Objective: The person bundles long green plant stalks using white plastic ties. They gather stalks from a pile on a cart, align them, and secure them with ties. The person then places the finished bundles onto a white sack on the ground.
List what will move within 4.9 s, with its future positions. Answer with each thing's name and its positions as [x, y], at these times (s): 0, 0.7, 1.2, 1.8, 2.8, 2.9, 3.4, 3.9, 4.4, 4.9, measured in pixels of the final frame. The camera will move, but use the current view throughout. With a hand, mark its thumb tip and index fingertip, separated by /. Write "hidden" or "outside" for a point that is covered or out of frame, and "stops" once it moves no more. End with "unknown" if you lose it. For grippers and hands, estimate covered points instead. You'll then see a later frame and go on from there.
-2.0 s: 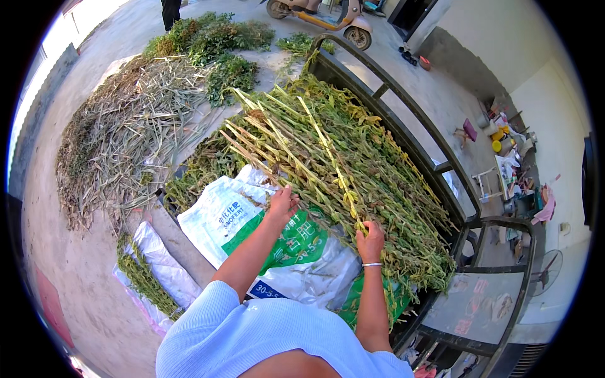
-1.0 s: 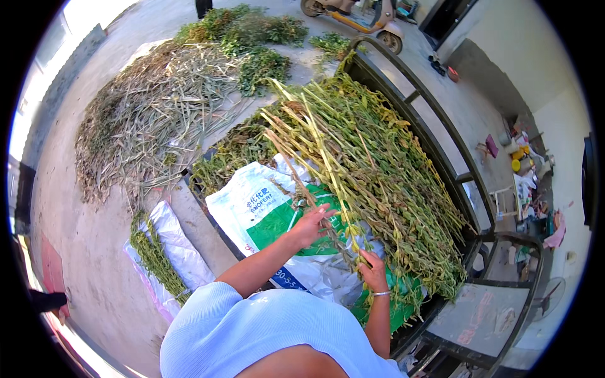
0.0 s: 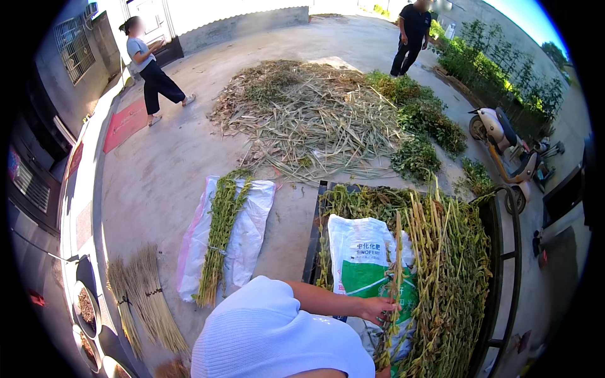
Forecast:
bundle of green plant stalks: [393, 293] [374, 300] [366, 314] [364, 320] [366, 328] [367, 331] [359, 328] [363, 327] stops
left hand: [396, 306]/[400, 310] [380, 295]/[381, 298] [365, 305]/[366, 296] [338, 328]/[346, 322] [322, 325]/[329, 321] [322, 326]/[329, 321] [321, 327]/[326, 325] [322, 328]/[327, 327] [325, 329]/[327, 327] [327, 329]/[330, 327]
right hand: [370, 364]/[382, 360] [355, 358]/[363, 356] [351, 352]/[358, 355] [351, 351]/[362, 353] [354, 358]/[365, 358] [354, 358]/[363, 359] [348, 359]/[356, 361] [380, 351]/[387, 350] [369, 369]/[375, 367] outside

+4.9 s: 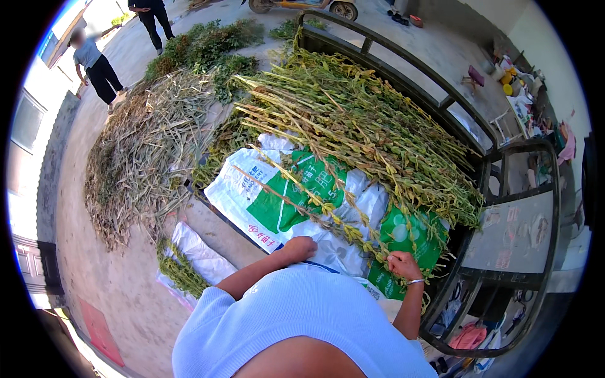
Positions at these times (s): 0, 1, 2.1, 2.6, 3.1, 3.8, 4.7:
bundle of green plant stalks: [333, 217] [328, 209] [330, 211] [330, 210] [331, 209] [328, 202] [330, 202]
left hand: [313, 255]/[314, 251] [318, 235]/[321, 224] [324, 235]/[332, 223] [321, 241]/[327, 225] [320, 242]/[324, 230] [316, 238]/[315, 233] [313, 242]/[313, 237]
right hand: [389, 256]/[388, 264] [379, 261]/[383, 257] [376, 264]/[383, 257] [381, 257]/[384, 256] [378, 255]/[388, 260] [377, 252]/[383, 247] [383, 252]/[385, 253]

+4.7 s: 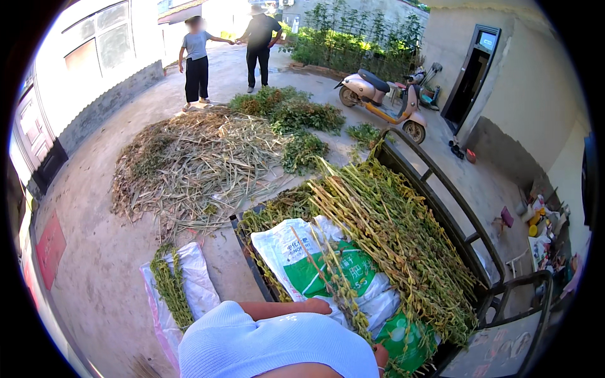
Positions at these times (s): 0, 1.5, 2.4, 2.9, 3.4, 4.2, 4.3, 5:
bundle of green plant stalks: [344, 293] [341, 308] [342, 312] stops
left hand: [321, 317]/[322, 314] [314, 321]/[318, 316] [328, 304]/[333, 297] [361, 259]/[355, 258] [345, 244]/[342, 250] [343, 244]/[345, 248] [344, 244]/[347, 248] [354, 243]/[361, 247]
right hand: [373, 348]/[374, 350] [373, 350]/[376, 347] [395, 288]/[406, 275] [393, 296]/[403, 288] [391, 301]/[402, 297] [410, 305]/[411, 301] [410, 304]/[411, 300] [388, 281]/[387, 277]

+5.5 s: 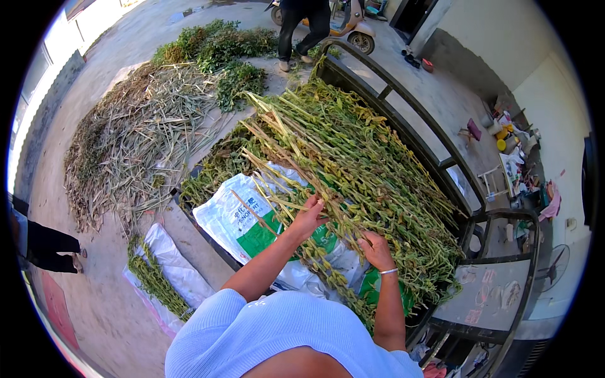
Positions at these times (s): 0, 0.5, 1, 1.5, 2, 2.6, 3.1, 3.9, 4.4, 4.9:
bundle of green plant stalks: [319, 263] [319, 263] [319, 263] [319, 263] [319, 263] [307, 258] [308, 254] [305, 256] [306, 249] [307, 250]
handful of yellow-brown pod stalks: [336, 217] [334, 219] [343, 225] [341, 229] [356, 225] hidden hidden hidden hidden hidden
left hand: [322, 199]/[328, 197] [323, 206]/[325, 194] [320, 198]/[324, 182] [312, 193]/[324, 192] [301, 213]/[328, 198] [273, 209]/[286, 220] [262, 190]/[276, 200] [255, 186]/[265, 198] [243, 178]/[259, 188] [259, 189]/[268, 196]
right hand: [358, 240]/[358, 233] [363, 236]/[366, 222] [377, 244]/[376, 241] [364, 257]/[372, 242] [386, 244]/[394, 241] [338, 289]/[351, 282] [345, 286]/[356, 263] [336, 292]/[345, 281] [347, 286]/[362, 282] [338, 286]/[351, 283]

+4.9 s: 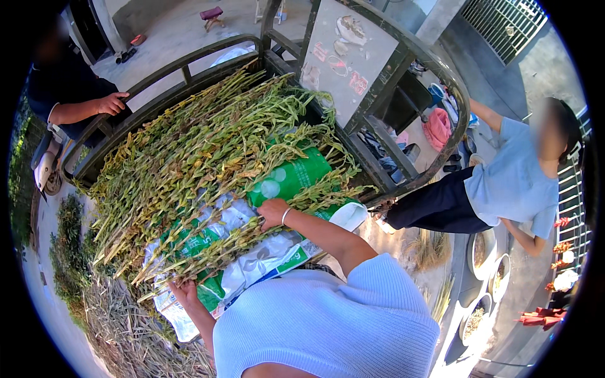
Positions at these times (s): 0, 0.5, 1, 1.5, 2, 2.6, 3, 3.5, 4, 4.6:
bundle of green plant stalks: [236, 242] [241, 237] [243, 235] [250, 234] [256, 231] [247, 229] [247, 234] [254, 233] [253, 232] [249, 232]
handful of yellow-green pod stalks: hidden hidden hidden hidden hidden hidden hidden [200, 201] [190, 209] [185, 224]
left hand: [165, 281]/[173, 272] [216, 270]/[189, 267] [220, 260]/[207, 245] [225, 253]/[215, 238] [227, 254]/[218, 239] [224, 256]/[213, 241] [228, 259]/[219, 246] [231, 251]/[221, 239] [231, 249]/[223, 239] [209, 236]/[195, 236]
right hand: [265, 232]/[268, 216] [270, 228]/[271, 213] [271, 226]/[271, 207] [232, 210]/[217, 194] [204, 196]/[197, 188] [248, 221]/[249, 212] [256, 233]/[258, 221] [255, 232]/[248, 217] [217, 197]/[212, 191] [215, 214]/[221, 201]

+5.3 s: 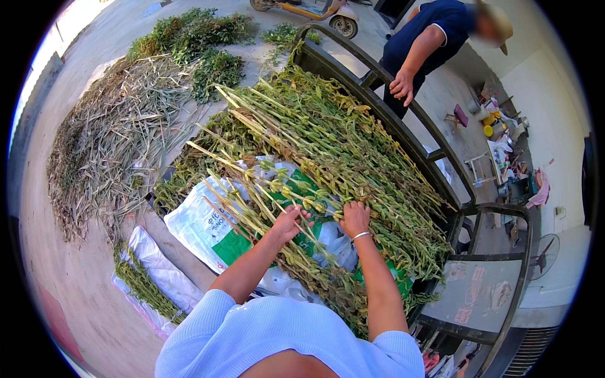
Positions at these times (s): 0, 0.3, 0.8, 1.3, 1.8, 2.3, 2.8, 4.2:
handful of yellow-green pod stalks: [317, 198] [321, 197] [321, 225] [334, 244] hidden hidden hidden hidden
left hand: [298, 205]/[300, 207] [297, 201]/[302, 206] [299, 198]/[312, 201] [311, 198]/[319, 206] [287, 237]/[292, 235] [261, 236]/[259, 239] [255, 219]/[240, 203] [211, 169]/[214, 171]
right hand: [342, 221]/[347, 208] [361, 229]/[367, 223] [353, 278]/[364, 274] [366, 299]/[377, 276] [345, 297]/[351, 280] [353, 299]/[357, 287] [354, 304]/[356, 293] [347, 305]/[351, 295]

